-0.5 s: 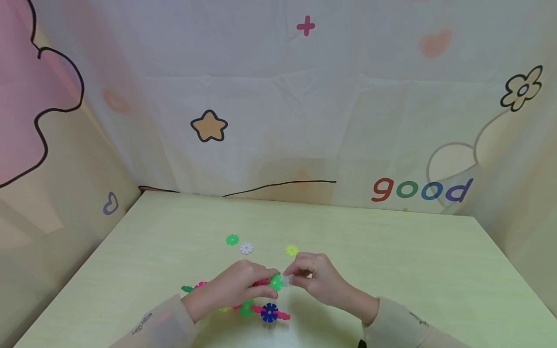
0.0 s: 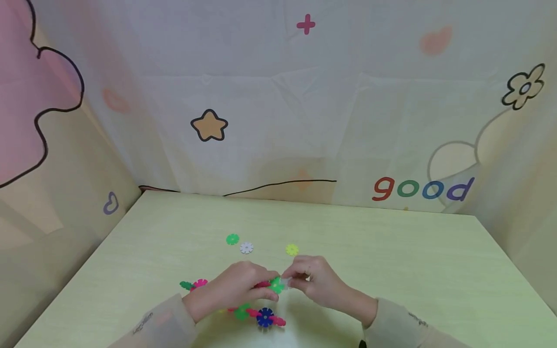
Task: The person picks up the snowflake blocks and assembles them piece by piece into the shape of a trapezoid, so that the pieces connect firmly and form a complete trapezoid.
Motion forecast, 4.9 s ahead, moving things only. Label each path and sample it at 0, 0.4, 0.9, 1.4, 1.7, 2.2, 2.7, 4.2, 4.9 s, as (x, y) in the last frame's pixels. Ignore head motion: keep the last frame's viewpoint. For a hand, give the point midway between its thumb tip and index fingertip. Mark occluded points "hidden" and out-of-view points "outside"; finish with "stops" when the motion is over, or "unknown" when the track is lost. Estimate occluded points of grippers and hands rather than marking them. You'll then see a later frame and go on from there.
multicolored snowflake block assembly: (235, 308) (230, 304) (222, 292) (222, 288) (227, 290) (235, 291) (246, 295) (263, 296) (273, 296)
white snowflake block: (285, 283) (280, 263) (261, 242) (249, 233) (247, 231) (253, 234) (262, 235) (270, 235) (271, 235)
yellow snowflake block: (292, 249) (292, 249) (292, 249) (291, 250) (293, 253) (303, 249) (293, 247) (278, 247) (279, 244)
left hand: (284, 283) (277, 266) (262, 245) (254, 241) (253, 243) (260, 241) (271, 241) (278, 233) (280, 233)
right hand: (289, 274) (293, 254) (294, 240) (294, 245) (297, 248) (306, 243) (296, 239) (283, 244) (284, 243)

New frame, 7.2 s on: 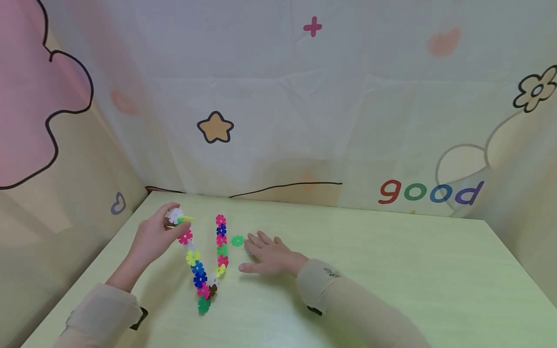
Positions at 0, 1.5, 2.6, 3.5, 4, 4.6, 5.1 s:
multicolored snowflake block assembly: (204, 263) (226, 270) (242, 285) (258, 294) (261, 295) (266, 299) (266, 298)
white snowflake block: (175, 216) (204, 219) (218, 231) (238, 240) (242, 242) (247, 246) (245, 246)
yellow snowflake block: (186, 219) (214, 224) (230, 236) (249, 245) (255, 248) stops
white snowflake block: hidden (301, 276) (295, 263) (265, 255) stops
left hand: (196, 211) (224, 216) (238, 228) (256, 238) (260, 239) (264, 243) (264, 246)

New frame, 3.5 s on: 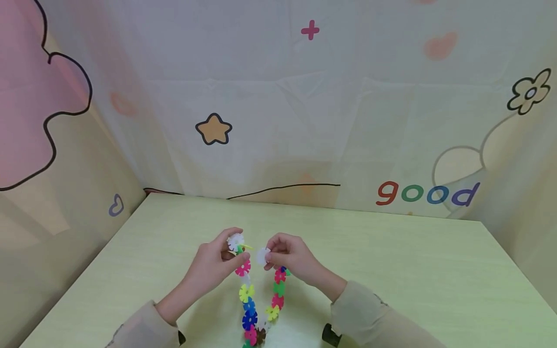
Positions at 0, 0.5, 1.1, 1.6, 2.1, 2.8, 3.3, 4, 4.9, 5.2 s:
multicolored snowflake block assembly: (256, 295) (259, 296) (264, 300) (264, 299) (234, 279) (224, 276) (224, 276) (248, 286) (268, 294) (269, 293)
white snowflake block: (236, 242) (240, 243) (245, 247) (243, 247) (209, 230) (195, 229) (195, 229) (221, 236) (242, 245) (243, 246)
yellow snowflake block: (247, 246) (253, 249) (256, 255) (252, 252) (218, 232) (206, 229) (206, 229) (232, 238) hidden hidden
white snowflake block: (263, 256) (263, 253) (266, 257) (265, 253) (231, 234) (218, 231) (218, 231) (243, 239) (265, 248) (265, 249)
green snowflake block: (286, 270) (286, 270) (286, 270) (286, 270) (286, 270) (285, 269) (287, 268) (296, 255) (279, 250) (279, 251)
left hand: (254, 239) (258, 240) (262, 244) (263, 247) (233, 229) (218, 225) (219, 225) (243, 234) (263, 242) (263, 243)
right hand: (270, 248) (270, 244) (273, 248) (271, 244) (287, 238) (290, 259) (291, 262) (300, 249) (285, 245) (285, 247)

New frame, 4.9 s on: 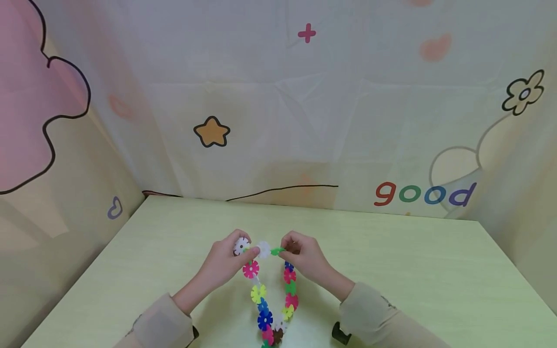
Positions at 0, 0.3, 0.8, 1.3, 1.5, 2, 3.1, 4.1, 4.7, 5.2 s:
multicolored snowflake block assembly: (266, 295) (267, 294) (273, 299) (274, 303) (276, 306) (290, 306) (292, 310) (300, 298) stops
white snowflake block: (241, 246) (241, 247) (246, 252) (247, 255) (249, 257) (254, 262) hidden (251, 299) stops
white snowflake block: (264, 249) (264, 250) (267, 254) (268, 260) (270, 260) (275, 260) (268, 268) (267, 271) stops
green snowflake block: (278, 251) (278, 252) (279, 255) (279, 261) (281, 260) (285, 257) (280, 266) (277, 266) (279, 268) (281, 268)
left hand: (261, 243) (262, 244) (265, 247) (266, 250) (268, 253) (276, 255) (281, 262) (281, 263) (286, 265) (288, 266)
right hand: (284, 246) (284, 248) (284, 252) (284, 257) (286, 256) (290, 253) (296, 251) (289, 247) (287, 250) (292, 247)

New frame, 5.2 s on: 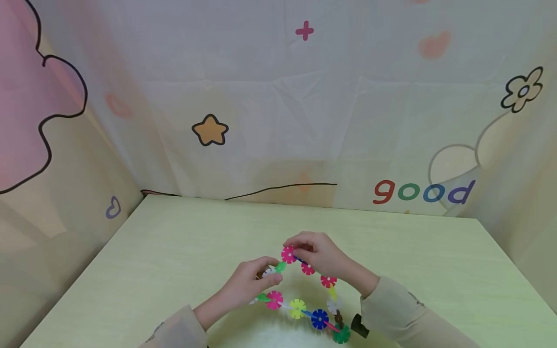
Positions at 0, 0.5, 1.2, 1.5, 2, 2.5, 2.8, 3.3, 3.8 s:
right hand: (291, 246) (291, 249) (291, 255) (291, 255) (291, 256) (319, 262) (329, 281) (324, 269) unknown

